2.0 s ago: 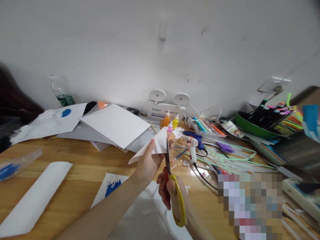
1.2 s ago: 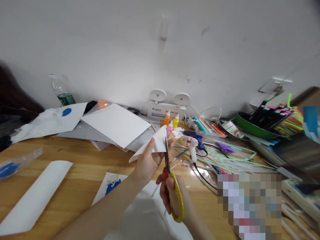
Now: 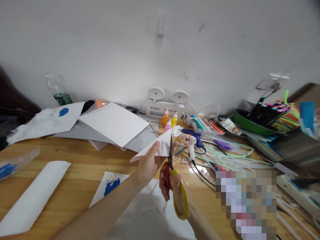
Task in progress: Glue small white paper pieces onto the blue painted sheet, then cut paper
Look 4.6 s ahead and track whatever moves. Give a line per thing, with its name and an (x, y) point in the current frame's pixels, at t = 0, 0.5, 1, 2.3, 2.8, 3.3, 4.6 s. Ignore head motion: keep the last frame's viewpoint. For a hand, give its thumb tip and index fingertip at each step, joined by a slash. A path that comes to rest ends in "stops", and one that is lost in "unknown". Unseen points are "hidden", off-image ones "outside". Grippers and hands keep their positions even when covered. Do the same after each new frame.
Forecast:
red and yellow handled scissors: (173, 175) (173, 174) (172, 172) (176, 173) (177, 173) (177, 172) (180, 172)
white tissue paper sheet: (156, 146) (156, 145) (156, 144) (159, 146) (160, 147) (161, 147) (164, 149)
left hand: (160, 141)/(172, 137) (160, 141)/(171, 135) (159, 141)/(169, 132) (165, 144)/(179, 144) unknown
right hand: (178, 178)/(160, 180) (176, 174)/(164, 181) (171, 171)/(164, 181) (179, 175)/(165, 178) (180, 173)/(166, 177) (178, 172)/(168, 180) (183, 173)/(166, 177)

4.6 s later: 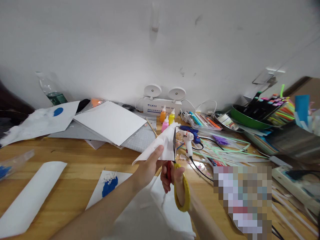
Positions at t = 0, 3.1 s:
left hand: (163, 147)/(179, 162) (168, 149)/(175, 146)

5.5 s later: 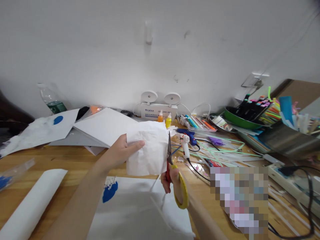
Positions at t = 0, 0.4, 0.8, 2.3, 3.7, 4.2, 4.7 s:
white tissue paper sheet: (147, 148) (147, 148) (146, 148) (149, 151) (147, 152) (149, 154) (149, 155)
left hand: (142, 145)/(140, 141) (147, 144)/(146, 139) (142, 147)/(140, 140) (145, 142)/(146, 144) (143, 140)/(143, 145) (144, 143)/(145, 148) (146, 142)/(144, 149)

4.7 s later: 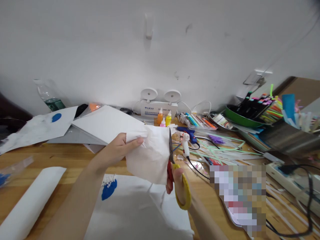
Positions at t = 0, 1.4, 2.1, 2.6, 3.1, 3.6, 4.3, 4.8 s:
white tissue paper sheet: (148, 153) (148, 158) (147, 158) (146, 160) (144, 162) (141, 165) (137, 167) (138, 165)
left hand: (145, 141)/(144, 147) (146, 147)/(144, 151) (146, 147)/(142, 151) (144, 146)/(141, 148) (143, 148)/(141, 150) (137, 145)/(135, 141) stops
right hand: (179, 171)/(167, 181) (181, 172)/(167, 186) (182, 171)/(170, 181) (186, 171)/(166, 182) (183, 174)/(165, 181) (181, 177)/(167, 186) (180, 176)/(169, 187) (184, 174)/(167, 187)

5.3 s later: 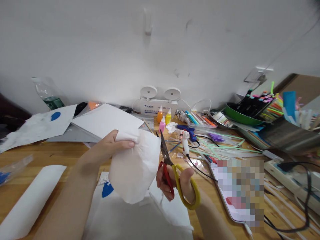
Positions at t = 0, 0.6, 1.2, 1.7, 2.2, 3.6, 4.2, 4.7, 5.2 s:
red and yellow handled scissors: (171, 169) (173, 168) (175, 168) (189, 156) (215, 153) (201, 149) (205, 148) (216, 148) (256, 155)
white tissue paper sheet: (135, 165) (135, 165) (138, 164) (147, 163) (172, 149) (137, 121) (110, 131) (105, 149) (105, 149)
left hand: (134, 142)/(130, 138) (134, 145)/(132, 141) (133, 143)/(130, 139) (146, 144)/(143, 141) (151, 182)/(169, 158) (124, 119)/(130, 114) (99, 130)/(105, 127) (106, 163)/(110, 180) (209, 191)/(208, 186)
right hand: (192, 170)/(160, 187) (194, 172)/(164, 187) (193, 170)/(167, 185) (181, 156)/(171, 155) (195, 146)/(198, 154) (184, 145)/(182, 151) (188, 143)/(188, 148) (196, 142)/(195, 148) (218, 146)/(217, 155)

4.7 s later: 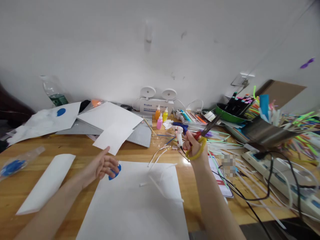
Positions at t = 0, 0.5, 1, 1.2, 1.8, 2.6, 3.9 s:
red and yellow handled scissors: (201, 136) (222, 135) (252, 136) (239, 146) (250, 165) (262, 161) (224, 136)
left hand: (114, 150)/(118, 164) (193, 164)/(194, 163) (158, 156)/(160, 163) (147, 146)/(152, 152) (162, 111)/(161, 114) (146, 114)/(144, 115) (184, 164)/(180, 158)
right hand: (186, 132)/(186, 137) (199, 131)/(199, 138) (229, 131)/(219, 135) (223, 148)/(211, 146) (227, 162)/(222, 168) (243, 149)/(235, 153) (228, 116)/(229, 124)

